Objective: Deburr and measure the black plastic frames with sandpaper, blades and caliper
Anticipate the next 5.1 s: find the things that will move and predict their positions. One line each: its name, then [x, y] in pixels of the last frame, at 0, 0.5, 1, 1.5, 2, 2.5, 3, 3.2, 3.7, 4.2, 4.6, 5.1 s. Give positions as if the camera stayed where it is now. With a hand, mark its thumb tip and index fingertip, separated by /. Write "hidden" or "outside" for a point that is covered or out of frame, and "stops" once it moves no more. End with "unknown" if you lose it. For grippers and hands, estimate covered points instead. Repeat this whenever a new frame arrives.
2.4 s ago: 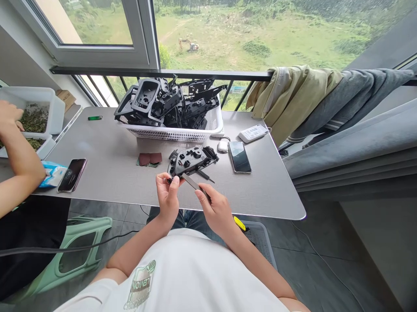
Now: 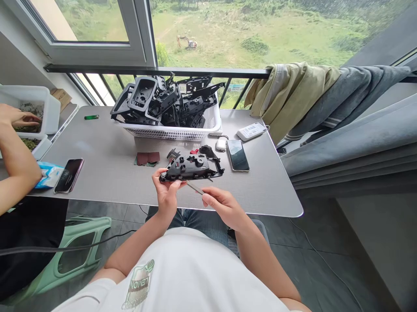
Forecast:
black plastic frame: [193, 168] [193, 170] [195, 171] [192, 173] [196, 170] [200, 172] [207, 169] [210, 166] [190, 172] [185, 173] [172, 172] [172, 174]
metal file with black and yellow handle: [210, 198] [215, 200] [215, 199] [218, 195] [214, 193] [213, 192] [218, 190] [225, 187] [213, 193] [211, 193] [218, 192] [221, 201]
left hand: [180, 180]/[164, 172] [180, 180]/[167, 174] [179, 180]/[166, 173] [180, 175]/[162, 171] [205, 189]/[199, 184] [210, 200]/[213, 197] [200, 204]/[196, 204] [202, 205]/[205, 197] [203, 181]/[201, 175] [200, 182]/[199, 177] [188, 180]/[194, 177] [186, 183]/[193, 184]
right hand: [201, 193]/[194, 195] [202, 193]/[195, 195] [201, 193]/[194, 194] [218, 181]/[204, 176] [217, 179]/[204, 172] [213, 181]/[203, 176] [220, 176]/[208, 172] [230, 171]/[217, 168] [216, 175]/[203, 172] [208, 180]/[197, 172] [210, 189]/[201, 180] [206, 193]/[197, 186]

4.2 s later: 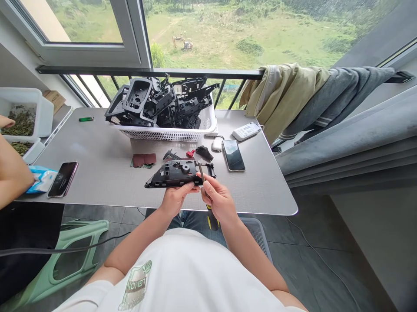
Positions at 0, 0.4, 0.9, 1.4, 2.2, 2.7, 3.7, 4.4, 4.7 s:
black plastic frame: [181, 174] [168, 174] [168, 176] [166, 173] [165, 168] [161, 171] stops
metal file with black and yellow handle: [207, 194] [213, 193] [217, 202] [212, 194] [203, 197] [214, 203] [217, 203] [208, 194] [212, 190]
left hand: [196, 183]/[195, 178] [183, 181]/[189, 178] [182, 184]/[188, 186] [179, 183]/[186, 175] [187, 182]/[187, 175] [181, 183]/[185, 168] [180, 184]/[182, 172] [184, 185]/[181, 170] unknown
right hand: [203, 181]/[192, 173] [206, 190]/[197, 181] [202, 195]/[193, 187] [205, 190]/[196, 180] [197, 192]/[187, 180] [199, 196]/[195, 198] [203, 195]/[198, 195] [203, 188]/[193, 181] [205, 185]/[199, 176]

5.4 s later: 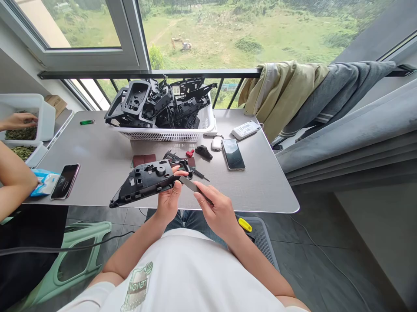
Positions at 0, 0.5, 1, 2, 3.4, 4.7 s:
black plastic frame: [158, 172] [158, 171] [157, 172] [161, 172] [163, 169] [183, 157]
metal file with black and yellow handle: [210, 202] [209, 195] [208, 200] [209, 198] [209, 193] [207, 189]
right hand: [199, 192]/[191, 182] [206, 190]/[197, 180] [204, 196]/[193, 188] [204, 192]/[194, 187] [205, 186]/[193, 186] [204, 184]/[196, 179]

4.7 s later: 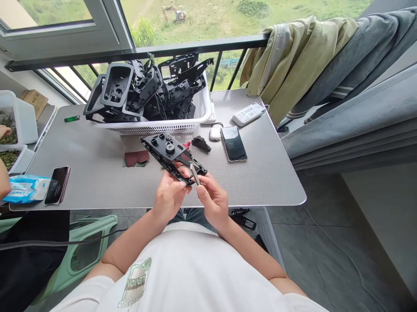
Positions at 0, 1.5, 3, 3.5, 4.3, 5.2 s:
black plastic frame: [173, 156] [169, 158] [168, 159] [170, 158] [166, 162] [164, 166]
left hand: [188, 181]/[181, 166] [186, 186]/[180, 174] [189, 179]/[184, 176] [196, 182]/[187, 179] [197, 186]/[184, 184] [194, 190]/[182, 187]
right hand: [198, 187]/[189, 180] [197, 189]/[187, 182] [204, 184]/[191, 179] [208, 185]/[195, 182] [207, 186]/[195, 186] [205, 190]/[192, 189]

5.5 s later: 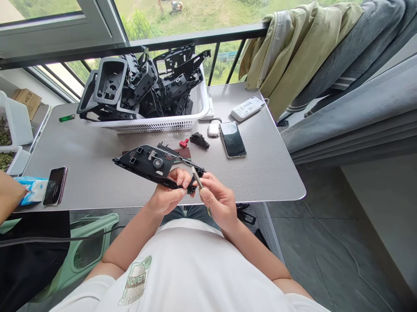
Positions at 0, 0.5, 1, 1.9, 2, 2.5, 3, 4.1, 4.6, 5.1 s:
black plastic frame: [158, 166] [157, 166] [157, 168] [155, 164] [154, 163] [153, 151] [162, 141] [158, 141] [155, 142] [154, 143]
metal file with black and yellow handle: [204, 192] [203, 194] [203, 195] [201, 188] [199, 184] [198, 174] [195, 172] [195, 167] [190, 169] [189, 168]
left hand: [191, 190]/[177, 186] [189, 192]/[177, 187] [191, 194]/[177, 188] [189, 184]/[177, 179] [188, 177]/[178, 175] [183, 155]/[182, 159] [179, 147]/[179, 154] [178, 144]/[178, 149] [173, 144]/[172, 147] [173, 144]/[170, 147]
right hand: [202, 189]/[189, 191] [201, 191]/[188, 189] [200, 191]/[188, 190] [194, 182]/[185, 180] [191, 178]/[185, 174] [202, 161]/[199, 156] [236, 145]/[239, 140] [237, 141]/[240, 141] [235, 152]/[241, 145] [236, 145]/[241, 143]

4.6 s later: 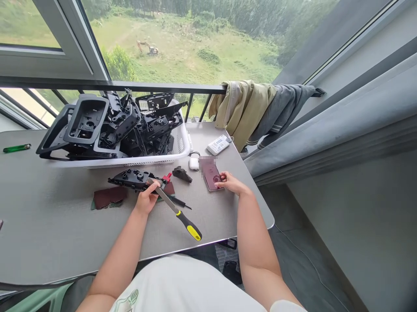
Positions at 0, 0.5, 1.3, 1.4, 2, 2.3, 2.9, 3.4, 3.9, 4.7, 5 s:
black plastic frame: [137, 181] [136, 181] [110, 183] [99, 175] [137, 144] [137, 135] [100, 138] [90, 139] [119, 137] [164, 130] [166, 130]
metal file with black and yellow handle: [175, 210] [174, 208] [179, 193] [175, 180] [183, 153] [177, 152] [185, 159] [182, 165] [175, 162] [192, 154] [190, 155]
left hand: [157, 183]/[155, 185] [157, 183]/[154, 185] [152, 185]/[147, 180] [149, 186]/[145, 176] [159, 161]/[154, 152] [156, 161]/[150, 146] [137, 154]/[135, 154] [130, 152]/[132, 153] [146, 160]/[134, 152] [169, 168]/[153, 142] [170, 167]/[170, 157]
right hand: [214, 184]/[218, 176] [214, 178]/[218, 175] [167, 192]/[164, 190] [166, 177]/[164, 173] [171, 149]/[168, 153] [168, 148]/[165, 155] [178, 153]/[172, 161] [173, 162]/[178, 177] [171, 154]/[165, 153] [179, 147]/[179, 138] [180, 146]/[179, 138]

